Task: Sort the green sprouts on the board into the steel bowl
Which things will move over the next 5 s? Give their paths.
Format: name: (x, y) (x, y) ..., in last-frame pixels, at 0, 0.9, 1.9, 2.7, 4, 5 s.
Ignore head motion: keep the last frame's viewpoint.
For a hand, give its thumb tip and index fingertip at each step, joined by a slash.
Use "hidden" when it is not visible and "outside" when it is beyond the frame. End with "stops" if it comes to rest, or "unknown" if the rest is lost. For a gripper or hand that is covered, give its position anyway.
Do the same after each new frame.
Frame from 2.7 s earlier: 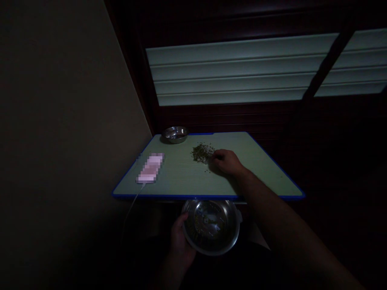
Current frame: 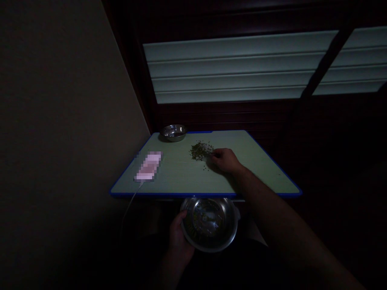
clear plastic scraper: (209, 154) (207, 154) (208, 155) (208, 157) (208, 165) (208, 175)
small bunch of green sprouts: (204, 168) (204, 168) (204, 168) (204, 168) (204, 171) (206, 180)
right hand: (212, 158)/(210, 159) (212, 158)/(210, 159) (212, 158)/(209, 158) (212, 159)/(209, 159) (211, 164)/(207, 160) (206, 173)/(204, 169)

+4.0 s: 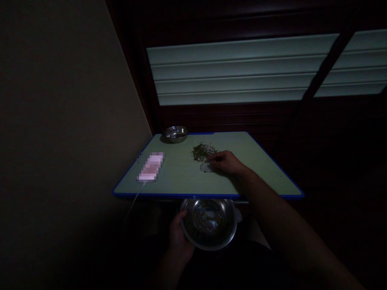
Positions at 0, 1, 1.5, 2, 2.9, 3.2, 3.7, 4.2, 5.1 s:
large steel bowl: (209, 222) (211, 222) (210, 222) (211, 221) (210, 221) (208, 221) (201, 219) (197, 219) (202, 220)
clear plastic scraper: (209, 166) (209, 176) (209, 183) (209, 187) (209, 189) (207, 188) (176, 178) (170, 176) (196, 172)
small bunch of green sprouts: (206, 172) (207, 181) (207, 189) (207, 193) hidden hidden hidden hidden hidden
left hand: (188, 209)/(193, 205) (189, 208)/(193, 205) (189, 209)/(193, 205) (189, 208)/(193, 204) (189, 208)/(193, 204) (187, 208)/(192, 205) (180, 208)/(184, 204) (177, 208)/(181, 205) (181, 208)/(186, 205)
right hand: (212, 165)/(208, 161) (207, 174)/(205, 170) (206, 182)/(205, 177) (206, 185)/(204, 181) (206, 188)/(204, 184) (205, 186)/(203, 183) (179, 175)/(168, 165) (168, 174)/(160, 167) (196, 171)/(195, 169)

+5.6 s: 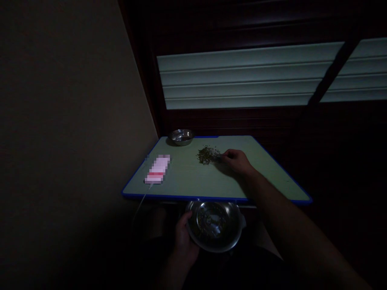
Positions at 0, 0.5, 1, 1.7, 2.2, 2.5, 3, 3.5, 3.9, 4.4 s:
right hand: (223, 157)/(224, 159) (219, 163)/(219, 165) (221, 163)/(220, 165) (222, 163)/(220, 165) (222, 160)/(221, 162) (222, 162)/(219, 162) (220, 162)/(217, 161) stops

